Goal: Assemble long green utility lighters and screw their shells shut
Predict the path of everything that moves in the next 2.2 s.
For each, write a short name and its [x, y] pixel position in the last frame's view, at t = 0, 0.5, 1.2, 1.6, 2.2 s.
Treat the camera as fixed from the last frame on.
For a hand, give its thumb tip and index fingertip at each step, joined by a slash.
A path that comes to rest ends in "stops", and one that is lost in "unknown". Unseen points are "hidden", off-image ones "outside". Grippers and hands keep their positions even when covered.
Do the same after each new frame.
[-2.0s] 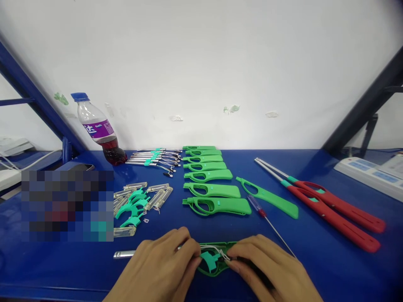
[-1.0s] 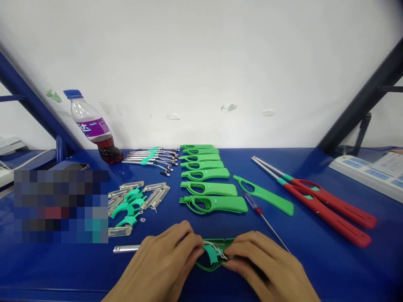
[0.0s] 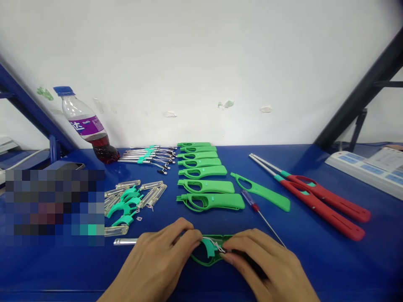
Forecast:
left hand: [183, 239]/[201, 243] [197, 246]/[209, 245] [196, 245]/[211, 248] [188, 248]/[210, 244] [186, 247]/[209, 243]
right hand: [227, 251]/[221, 253] [227, 251]/[224, 253] [229, 250]/[221, 253] [230, 250]/[223, 256] [230, 253]/[223, 261]

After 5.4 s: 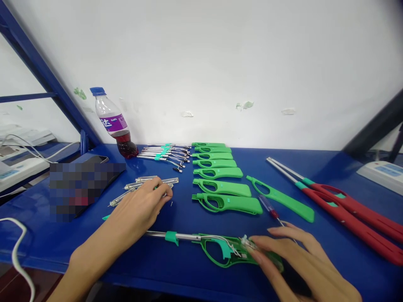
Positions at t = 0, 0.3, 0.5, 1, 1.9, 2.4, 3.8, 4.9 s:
green lighter body with metal nozzle: [220, 249] [220, 249] [220, 249] [227, 245] [228, 243] [228, 243] [229, 249] [224, 246]
clear plastic gas tank: [259, 251] [260, 250] [262, 249] [259, 255] [258, 265] [259, 268] [288, 240] [250, 249]
left hand: [167, 193]/[169, 198] [171, 192]/[173, 194] [181, 198]/[188, 200] [227, 250]/[240, 259] [226, 252]/[236, 268] [221, 252]/[229, 281] [220, 234]/[233, 236] [219, 247]/[225, 239]
right hand: [257, 251]/[254, 244] [260, 251]/[257, 244] [263, 248]/[257, 227] [259, 255]/[250, 247] [253, 260]/[245, 253] [253, 263]/[246, 255] [284, 243]/[274, 236] [243, 231]/[231, 239]

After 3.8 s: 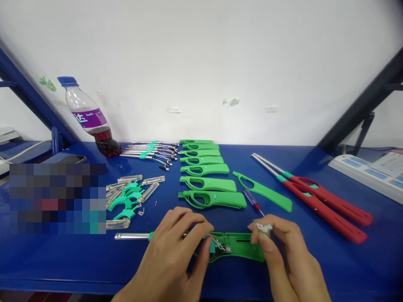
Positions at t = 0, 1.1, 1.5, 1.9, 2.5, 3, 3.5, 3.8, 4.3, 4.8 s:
clear plastic gas tank: [267, 232] [233, 243] [232, 239] [229, 234] [225, 228] [224, 233] [226, 234] [226, 235] [231, 238] [232, 240]
left hand: [204, 231]/[216, 232] [204, 244]/[210, 235] [205, 245]/[206, 236] [204, 244]/[206, 228] [202, 243]/[204, 234] [203, 245]/[205, 242] [203, 244]/[207, 237] [204, 245]/[209, 237] [206, 243]/[206, 220] [207, 244]/[208, 219]
right hand: [264, 235]/[255, 228] [227, 227]/[216, 235] [227, 225]/[214, 229] [224, 221]/[214, 226] [221, 219]/[213, 220] [222, 222]/[212, 223] [221, 223]/[214, 227] [221, 223]/[213, 228] [227, 226]/[217, 229] [229, 225]/[217, 230]

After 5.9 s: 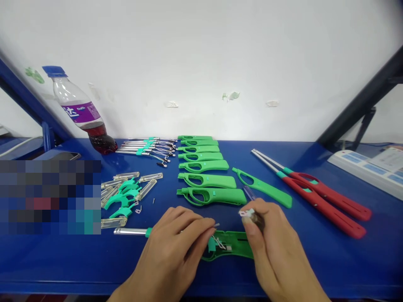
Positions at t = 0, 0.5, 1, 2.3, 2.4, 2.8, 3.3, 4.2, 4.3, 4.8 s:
clear plastic gas tank: [256, 219] [237, 227] [235, 230] [233, 233] [233, 234] [234, 234] [237, 225] [243, 238] stops
left hand: [209, 225]/[218, 225] [208, 225]/[219, 227] [208, 226]/[223, 228] [205, 228]/[218, 235] [204, 228]/[219, 234] [203, 227]/[219, 232] [204, 223]/[218, 220] [221, 245]/[223, 241] [221, 244]/[224, 238] [221, 243]/[221, 236]
right hand: [247, 221]/[241, 214] [232, 227]/[221, 223] [231, 231]/[220, 227] [228, 233]/[219, 233] [227, 232]/[219, 232] [225, 234]/[217, 230] [228, 227]/[226, 223] [240, 236]/[231, 233] stops

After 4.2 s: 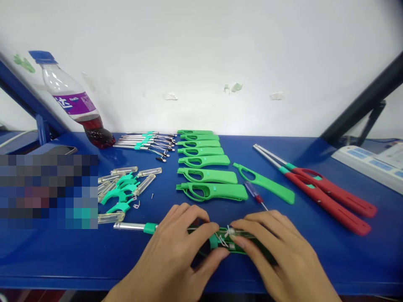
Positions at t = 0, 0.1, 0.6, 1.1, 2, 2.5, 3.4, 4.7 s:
right hand: [240, 232]/[231, 229] [240, 232]/[232, 230] [239, 232]/[230, 231] [239, 231]/[230, 231] [240, 233]/[227, 226] [240, 233]/[226, 225] [239, 232]/[240, 238] [240, 231]/[238, 237]

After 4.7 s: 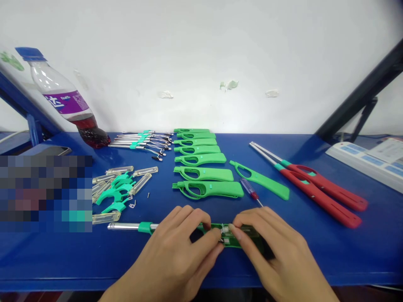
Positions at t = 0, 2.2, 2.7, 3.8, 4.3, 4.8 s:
green lighter body with metal nozzle: [212, 233] [204, 239] stops
green lighter shell cover: [261, 180] [222, 234] [222, 234] [223, 233] [221, 233] [220, 237]
left hand: [215, 239]/[221, 240] [181, 234]/[192, 232] [180, 233]/[191, 233] [176, 234]/[191, 231] [173, 230]/[191, 237] [166, 227]/[187, 225]
right hand: [235, 228]/[233, 234] [268, 254]/[243, 237] [261, 248]/[239, 231] [263, 251]/[240, 232] [260, 244]/[236, 228] [243, 241]/[233, 236]

